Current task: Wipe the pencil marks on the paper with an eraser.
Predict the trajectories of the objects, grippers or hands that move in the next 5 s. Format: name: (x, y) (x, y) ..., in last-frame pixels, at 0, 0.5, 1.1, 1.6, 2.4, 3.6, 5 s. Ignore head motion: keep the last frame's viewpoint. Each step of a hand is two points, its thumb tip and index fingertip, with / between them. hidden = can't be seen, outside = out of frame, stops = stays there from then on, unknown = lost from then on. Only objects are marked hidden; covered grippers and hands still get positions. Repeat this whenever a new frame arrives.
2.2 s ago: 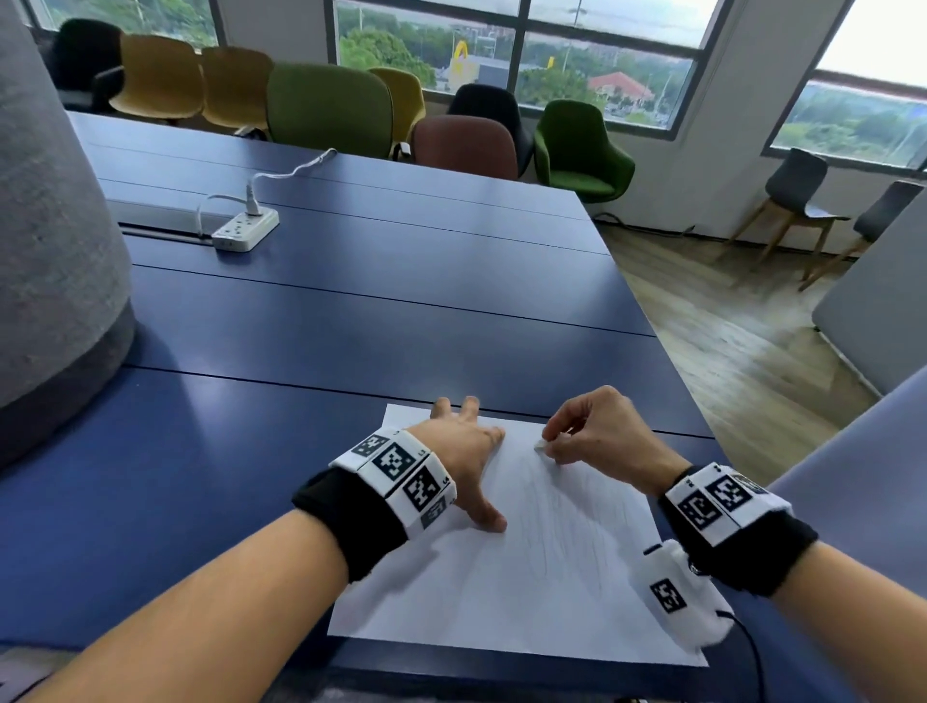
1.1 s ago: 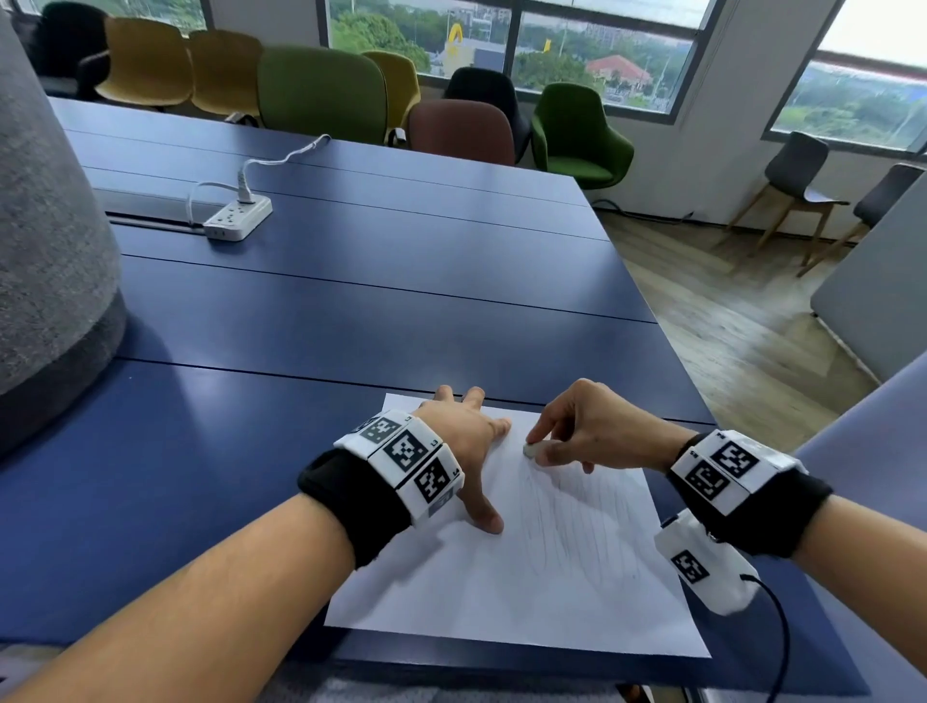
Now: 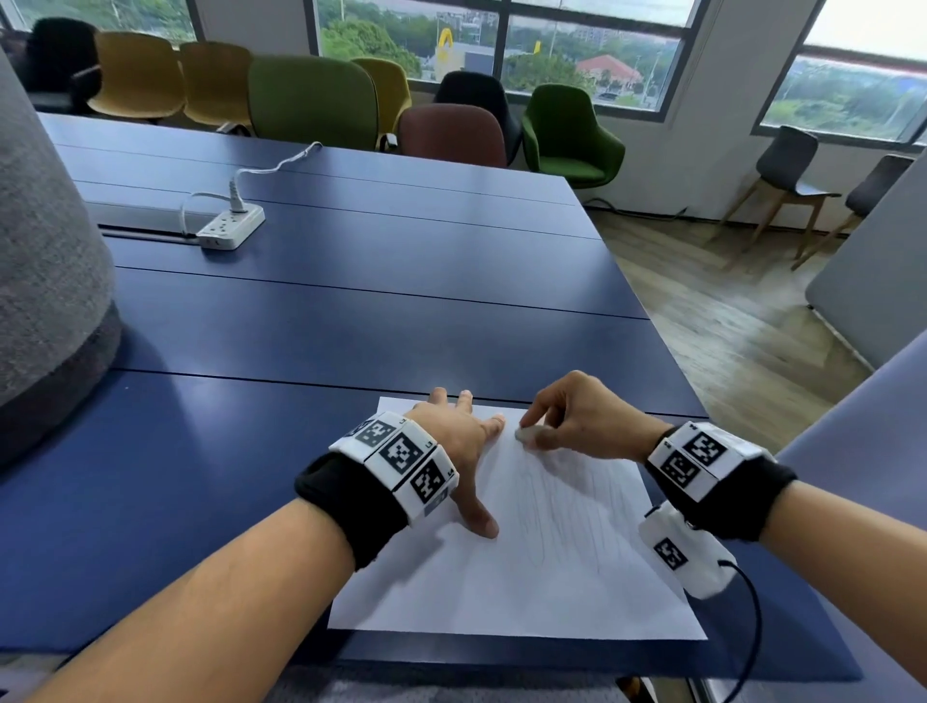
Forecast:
small white eraser: (524, 435) (523, 473) (530, 462) (536, 452) (539, 458) (523, 472) (542, 528)
right hand: (518, 436)/(521, 432) (520, 475)/(517, 467) (528, 464)/(527, 461) (529, 458)/(533, 450) (528, 463)/(539, 461) (517, 478)/(525, 472) (539, 538)/(529, 534)

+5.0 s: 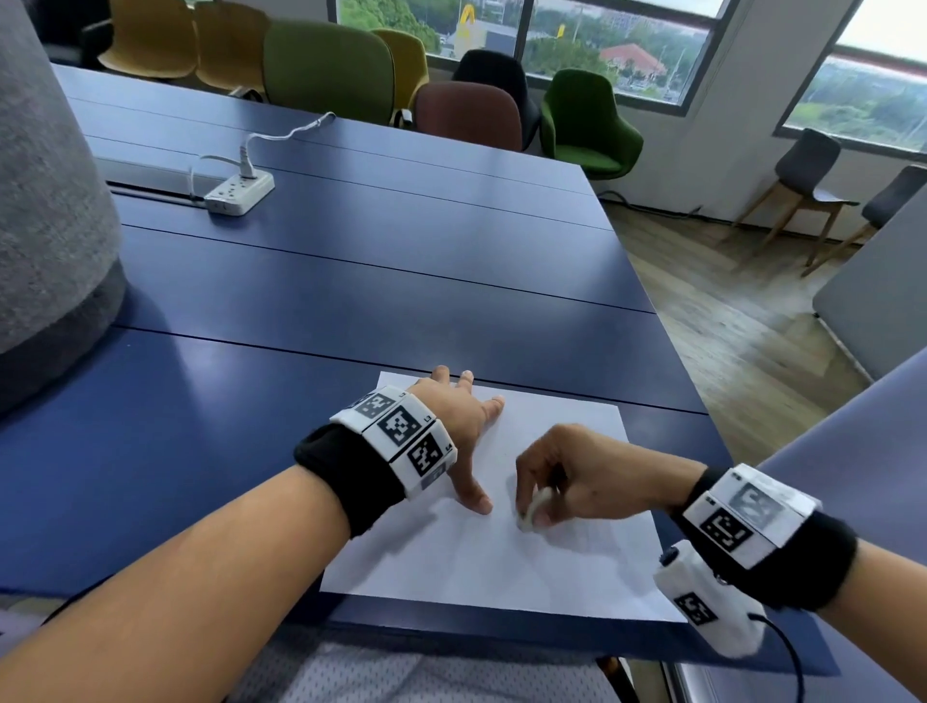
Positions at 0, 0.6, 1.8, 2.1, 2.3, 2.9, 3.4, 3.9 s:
small white eraser: (535, 509) (533, 501) (538, 492) (543, 512) (542, 494) (544, 504) (533, 437) (536, 415)
right hand: (531, 518)/(521, 514) (533, 512)/(526, 508) (537, 495)/(538, 489) (539, 516)/(540, 513) (538, 496)/(540, 492) (538, 510)/(539, 502) (528, 440)/(531, 433) (532, 420)/(539, 415)

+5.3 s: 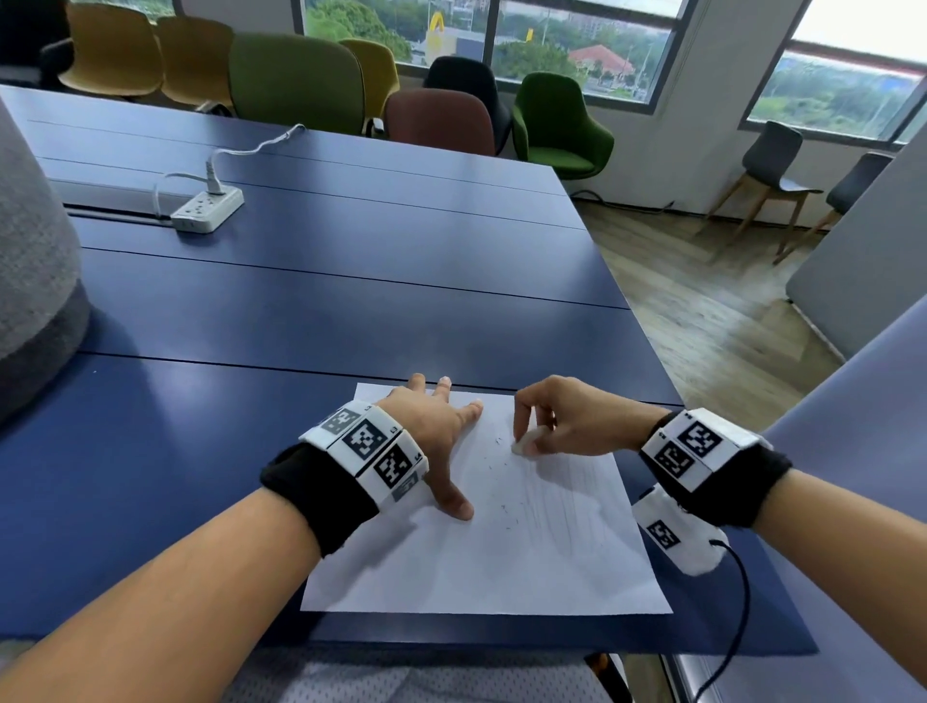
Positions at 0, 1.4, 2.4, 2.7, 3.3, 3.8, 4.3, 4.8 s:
small white eraser: (524, 442) (546, 530) (531, 473) (528, 436) (524, 432) (531, 433) (534, 427) (534, 472)
right hand: (515, 449)/(523, 443) (550, 533)/(541, 534) (524, 477)/(537, 472) (524, 438)/(535, 433) (521, 430)/(530, 428) (526, 436)/(534, 431) (530, 429)/(540, 424) (531, 471)/(538, 467)

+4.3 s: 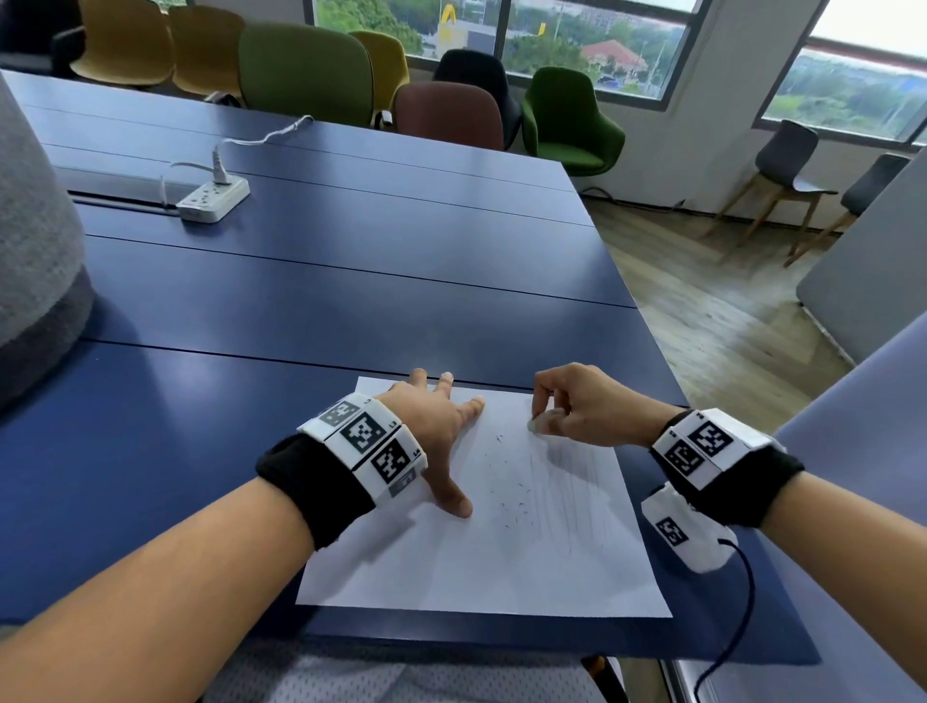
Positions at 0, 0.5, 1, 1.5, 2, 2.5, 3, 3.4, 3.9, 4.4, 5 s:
small white eraser: (535, 425) (533, 470) (534, 491) (536, 478) (531, 499) (536, 523) (592, 560) stops
left hand: (464, 518)/(478, 395) (464, 517)/(478, 394) (460, 515)/(477, 393) (462, 516)/(479, 395) (461, 516)/(478, 394) (462, 517)/(478, 394) (461, 511)/(454, 389) (558, 661)/(580, 517) (542, 586)/(529, 465) (566, 691)/(564, 534) (579, 571)/(569, 462)
right hand: (531, 426)/(541, 422) (531, 469)/(538, 465) (540, 488)/(541, 490) (545, 473)/(543, 476) (530, 497)/(533, 496) (545, 516)/(532, 520) (577, 581)/(589, 580) (580, 576)/(586, 565) (575, 575)/(585, 565) (583, 580)/(587, 573) (588, 580)/(584, 572)

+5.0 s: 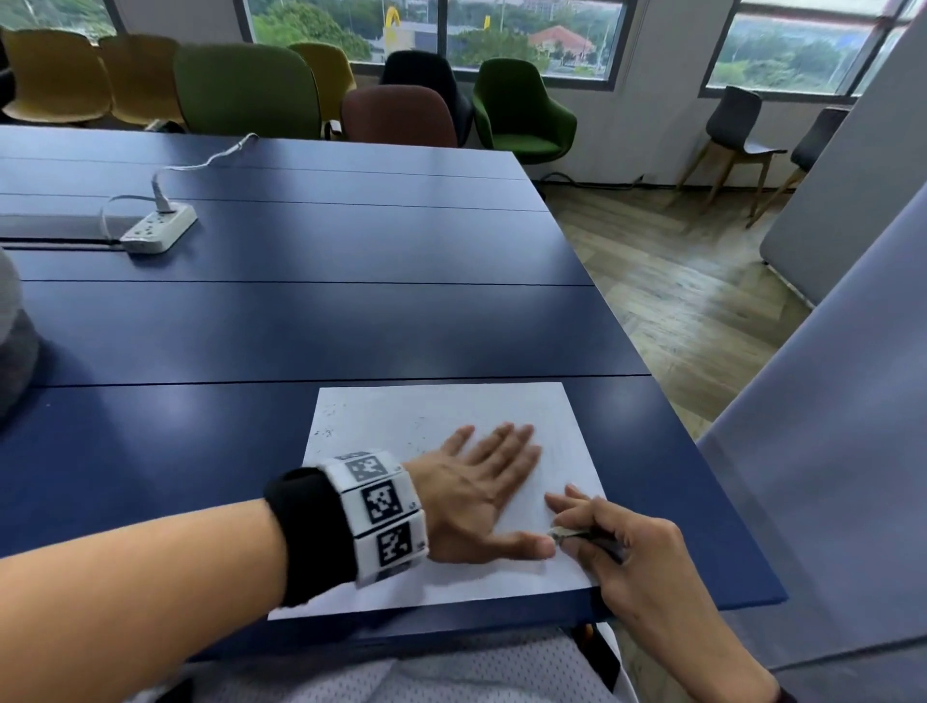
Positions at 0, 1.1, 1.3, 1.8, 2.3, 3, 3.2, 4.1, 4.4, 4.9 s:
small white eraser: (568, 533) (571, 518) (571, 518) (566, 518) (560, 487) (506, 409) (503, 422) (512, 436) (512, 444) (506, 430)
left hand: (548, 547)/(533, 444) (561, 682)/(565, 550) (510, 552)/(469, 442) (490, 503)/(459, 414) (472, 497)/(475, 401) (470, 511)/(485, 393) stops
right hand: (561, 554)/(553, 547) (569, 533)/(567, 530) (568, 537)/(567, 534) (563, 538)/(562, 531) (553, 494)/(562, 499) (501, 409)/(507, 406) (499, 419)/(503, 416) (509, 436)/(514, 432) (507, 447)/(519, 440) (500, 434)/(514, 429)

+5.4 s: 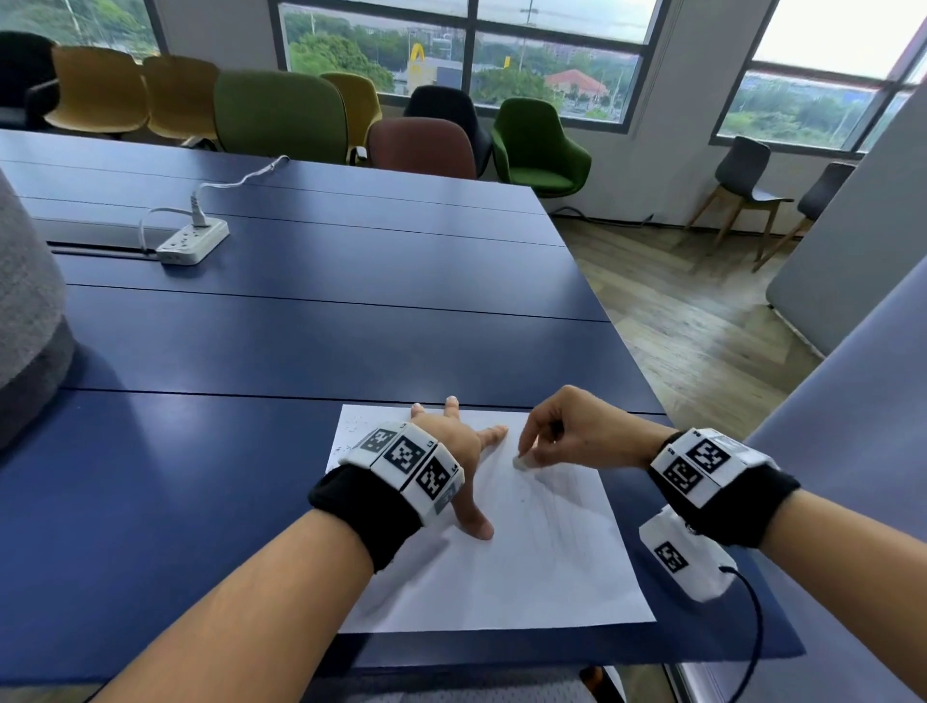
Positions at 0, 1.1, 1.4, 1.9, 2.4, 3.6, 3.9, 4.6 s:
small white eraser: (521, 462) (534, 516) (539, 532) (531, 528) (544, 551) (535, 472) (533, 483) (549, 515)
right hand: (518, 463)/(524, 457) (541, 518)/(537, 514) (541, 534)/(537, 528) (533, 528)/(529, 524) (547, 548)/(541, 543) (540, 475)/(539, 471) (536, 487)/(538, 482) (556, 513)/(549, 508)

